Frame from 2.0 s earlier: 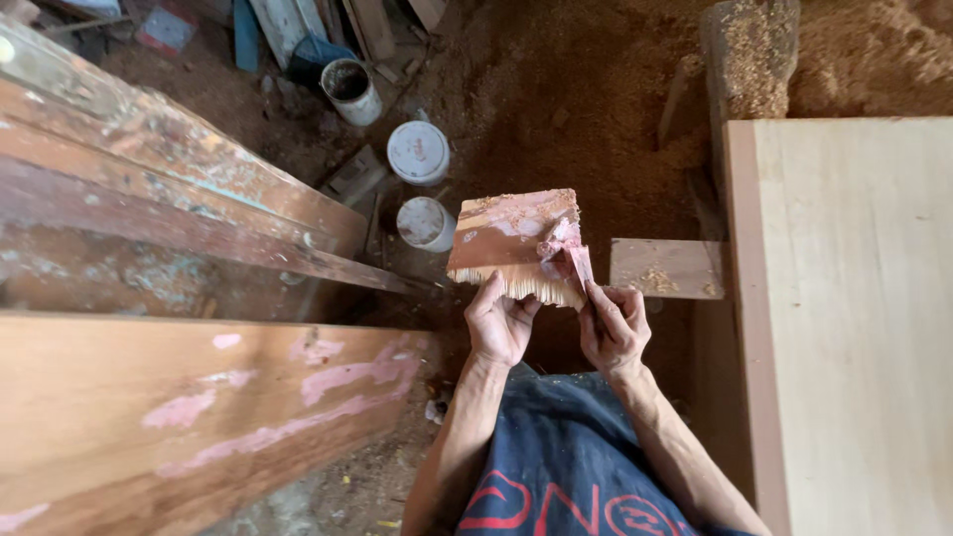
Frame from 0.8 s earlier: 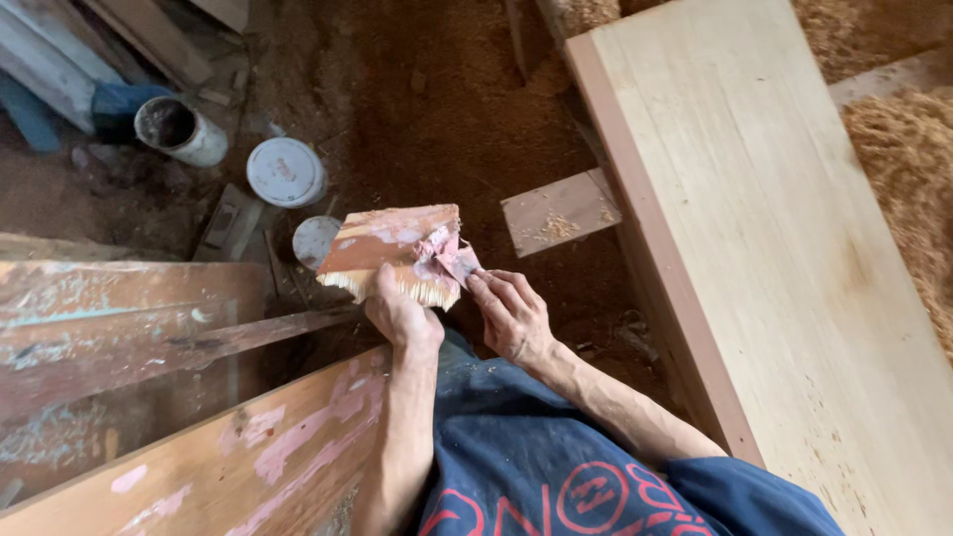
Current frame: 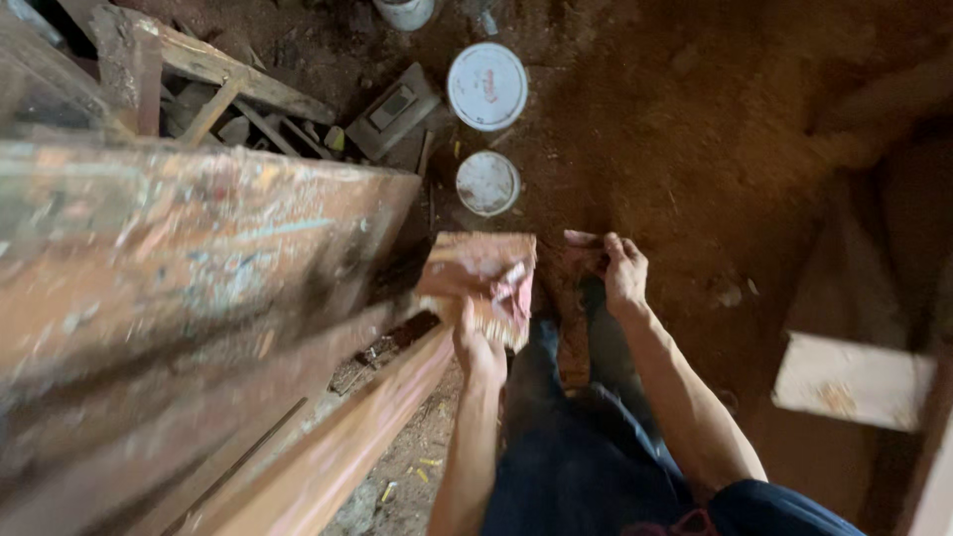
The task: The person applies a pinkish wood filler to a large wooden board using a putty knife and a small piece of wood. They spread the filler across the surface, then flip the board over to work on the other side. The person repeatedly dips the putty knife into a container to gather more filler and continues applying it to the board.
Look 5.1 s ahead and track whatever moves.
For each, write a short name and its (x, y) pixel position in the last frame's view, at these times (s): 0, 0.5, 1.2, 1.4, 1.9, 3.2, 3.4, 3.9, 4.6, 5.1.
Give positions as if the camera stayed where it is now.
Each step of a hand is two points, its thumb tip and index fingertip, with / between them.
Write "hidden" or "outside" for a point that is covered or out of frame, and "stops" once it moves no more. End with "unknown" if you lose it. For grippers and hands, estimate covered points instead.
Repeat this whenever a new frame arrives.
small plywood scrap with pink filler: (479, 283) (459, 330) (458, 328) (444, 329) (500, 289) outside outside (783, 416) (763, 392) (836, 419)
putty knife: (584, 240) (503, 236) hidden hidden hidden outside outside outside outside outside
small white filler bucket: (490, 189) (490, 189) (475, 170) (531, 194) outside outside stops
stained white round lid: (487, 182) (487, 182) (451, 165) (515, 186) outside outside outside outside stops
left hand: (464, 304)/(474, 297) (456, 358)/(462, 352) (477, 348)/(471, 340) (462, 348)/(457, 338) (493, 310)/(495, 297) outside outside/(856, 504) (750, 439)/(757, 400) (742, 414)/(751, 392) (807, 432)/(822, 418)
right hand: (612, 233)/(603, 238) (498, 202)/(503, 205) (481, 228)/(493, 230) (533, 252)/(541, 262) (867, 430)/(859, 426) outside outside outside (890, 472)/(879, 459) outside

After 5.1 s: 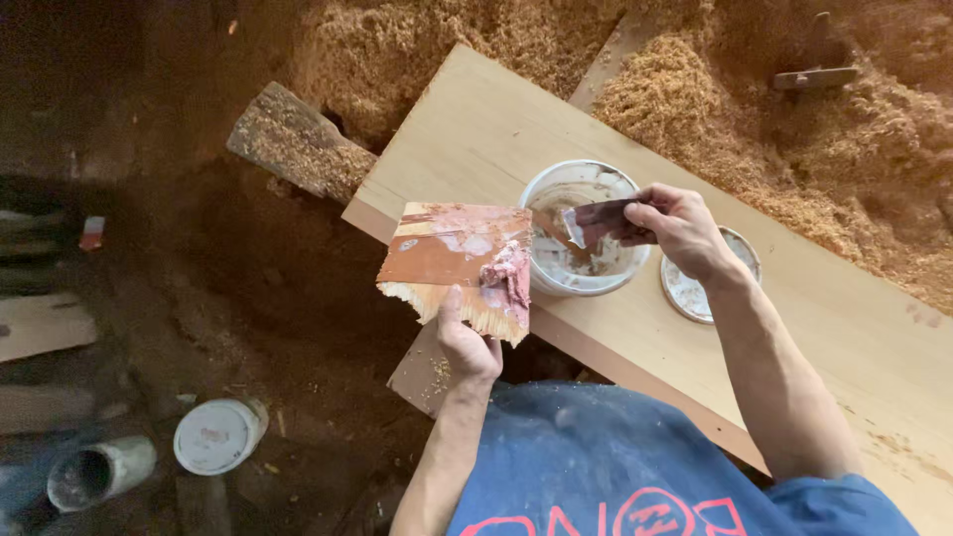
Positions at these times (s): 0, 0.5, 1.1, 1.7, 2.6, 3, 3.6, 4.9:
small plywood scrap with pink filler: (459, 265) (507, 231) (453, 251) (466, 259) (644, 277) (648, 300) (453, 298) (160, 463)
putty knife: (599, 222) (579, 255) (571, 264) (596, 236) (806, 348) (789, 339) (758, 323) (374, 378)
small white filler bucket: (584, 229) (584, 229) (584, 229) (584, 229) (584, 229) (584, 229) (584, 229) (303, 340)
stained white round lid: (706, 278) (706, 278) (706, 278) (706, 278) (706, 278) (705, 282) (701, 235) (281, 300)
left hand: (451, 291)/(464, 272) (500, 249)/(516, 237) (446, 277)/(456, 259) (460, 285)/(468, 264) (632, 298)/(637, 282) (636, 327)/(637, 309) (439, 332)/(450, 298) (160, 496)/(175, 472)
right hand: (633, 206)/(622, 209) (617, 286)/(605, 277) (577, 264)/(569, 256) (628, 231)/(616, 227) (837, 335)/(844, 330) (755, 291)/(761, 295) (762, 260)/(756, 263) (309, 318)/(328, 311)

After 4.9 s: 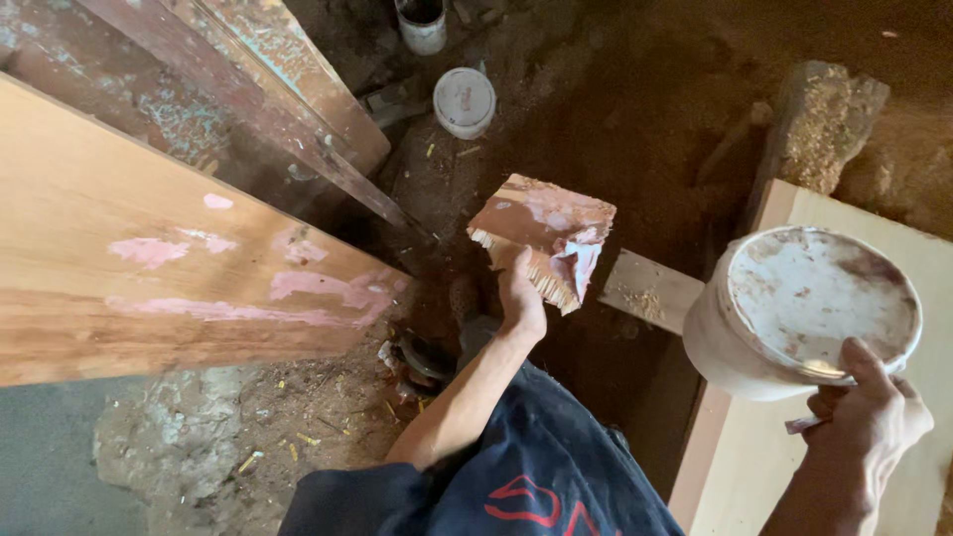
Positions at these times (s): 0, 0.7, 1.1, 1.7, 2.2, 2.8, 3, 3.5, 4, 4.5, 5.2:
small plywood scrap with pink filler: (542, 235) (441, 292) (447, 319) (434, 281) (570, 329) (840, 497) outside outside (830, 381) (837, 374) (831, 380)
putty knife: (801, 426) (547, 278) (533, 284) (513, 292) (672, 381) outside outside outside outside outside (899, 515)
small white filler bucket: (774, 331) (531, 234) (493, 222) (431, 299) stops
stained white round lid: (822, 301) (520, 217) (476, 210) (454, 307) stops
left hand: (522, 251)/(532, 248) (430, 313)/(446, 313) (417, 307)/(432, 305) (421, 298)/(439, 290) (549, 339)/(556, 328) (809, 500)/(810, 507) outside outside (818, 373)/(802, 373) (825, 370)/(794, 384) (818, 372)/(792, 396)
right hand: (852, 347)/(849, 354) (533, 226)/(544, 232) (484, 210)/(501, 220) (524, 258)/(523, 254) (694, 393)/(702, 381) outside outside outside outside outside (881, 535)/(907, 519)

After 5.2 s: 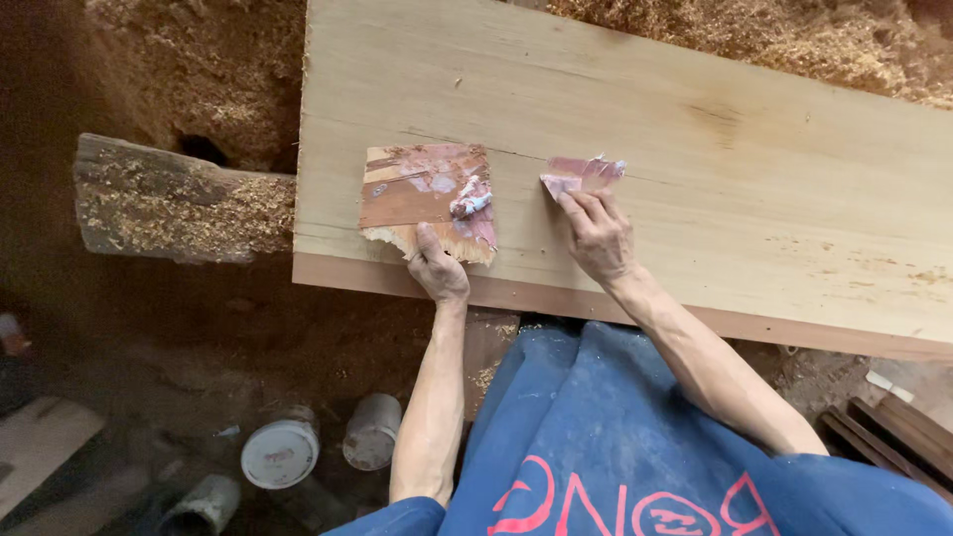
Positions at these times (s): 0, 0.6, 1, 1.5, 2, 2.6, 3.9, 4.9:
small plywood scrap with pink filler: (429, 199) (368, 202) (367, 202) (376, 193) (349, 208) (365, 205) (409, 297) (312, 284)
putty knife: (560, 188) (518, 172) (490, 176) (603, 156) (486, 145) (461, 143) (613, 212) (416, 161)
left hand: (419, 225)/(446, 233) (359, 236)/(366, 218) (360, 233)/(372, 216) (370, 228)/(373, 208) (353, 244)/(353, 224) (365, 242)/(365, 220) (408, 333)/(400, 305) (307, 322)/(311, 292)
right hand: (576, 209)/(563, 188) (526, 199)/(514, 181) (510, 211)/(491, 189) (602, 174)/(609, 154) (507, 183)/(489, 160) (482, 178)/(463, 157) (657, 217)/(618, 219) (435, 192)/(425, 172)

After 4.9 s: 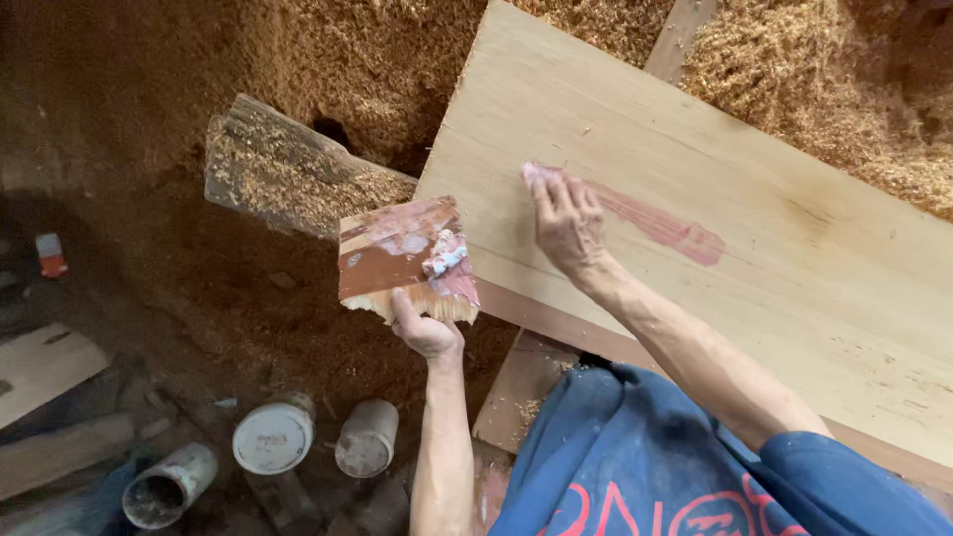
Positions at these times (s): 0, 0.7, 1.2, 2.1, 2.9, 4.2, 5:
small plywood scrap with pink filler: (407, 259) (404, 253) (407, 259) (509, 271) (681, 234) (745, 214) (754, 232)
putty knife: (535, 176) (527, 183) (516, 153) (739, 257) (776, 270) (851, 274) (852, 301)
left hand: (395, 292)/(399, 268) (392, 286)/(393, 262) (393, 294)/(396, 269) (500, 302)/(491, 279) (681, 256)/(665, 238) (753, 266)/(744, 245) (734, 262)/(731, 265)
right hand: (542, 206)/(539, 187) (535, 200)/(529, 176) (536, 172)/(518, 156) (775, 277)/(747, 262) (779, 294)/(774, 261) (852, 297)/(852, 288) (863, 313)/(878, 313)

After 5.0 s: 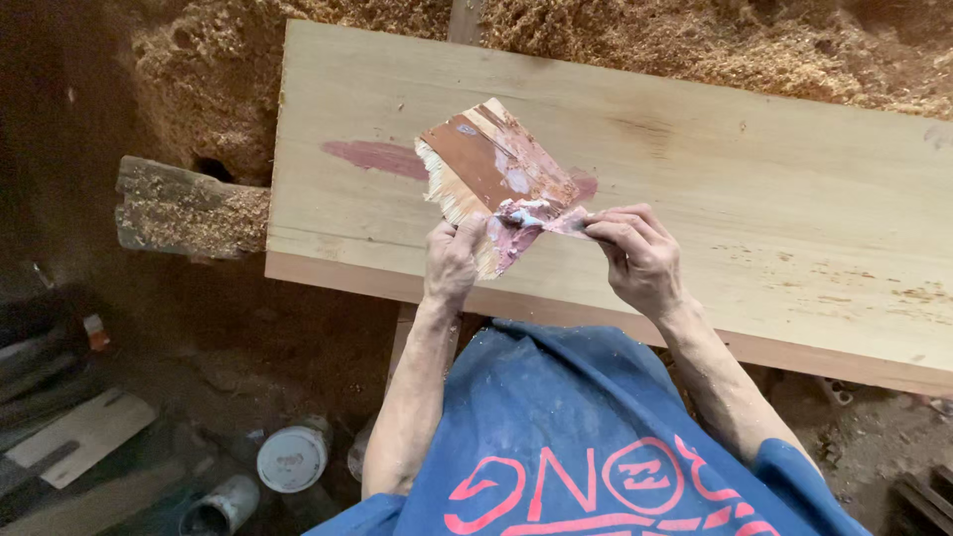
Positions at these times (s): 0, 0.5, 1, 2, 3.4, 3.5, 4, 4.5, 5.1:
small plywood scrap with pink filler: (493, 182) (441, 190) (425, 229) (457, 222) (329, 287) (320, 297) (312, 309) (322, 309) (364, 337)
putty knife: (569, 223) (588, 216) (582, 215) (635, 219) (404, 156) (395, 165) (402, 177) (498, 202) (453, 221)
left hand: (477, 216)/(490, 218) (437, 223)/(451, 220) (424, 258)/(438, 249) (448, 252)/(462, 247) (339, 315)/(348, 301) (332, 321)/(340, 307) (326, 332)/(332, 318) (336, 335)/(339, 318) (367, 364)/(374, 343)
right hand: (593, 231)/(591, 228) (610, 225)/(608, 212) (592, 240)/(585, 216) (644, 251)/(639, 224) (424, 180)/(402, 158) (417, 179)/(395, 157) (420, 191)/(412, 179) (506, 199)/(496, 195) (468, 242)/(457, 222)

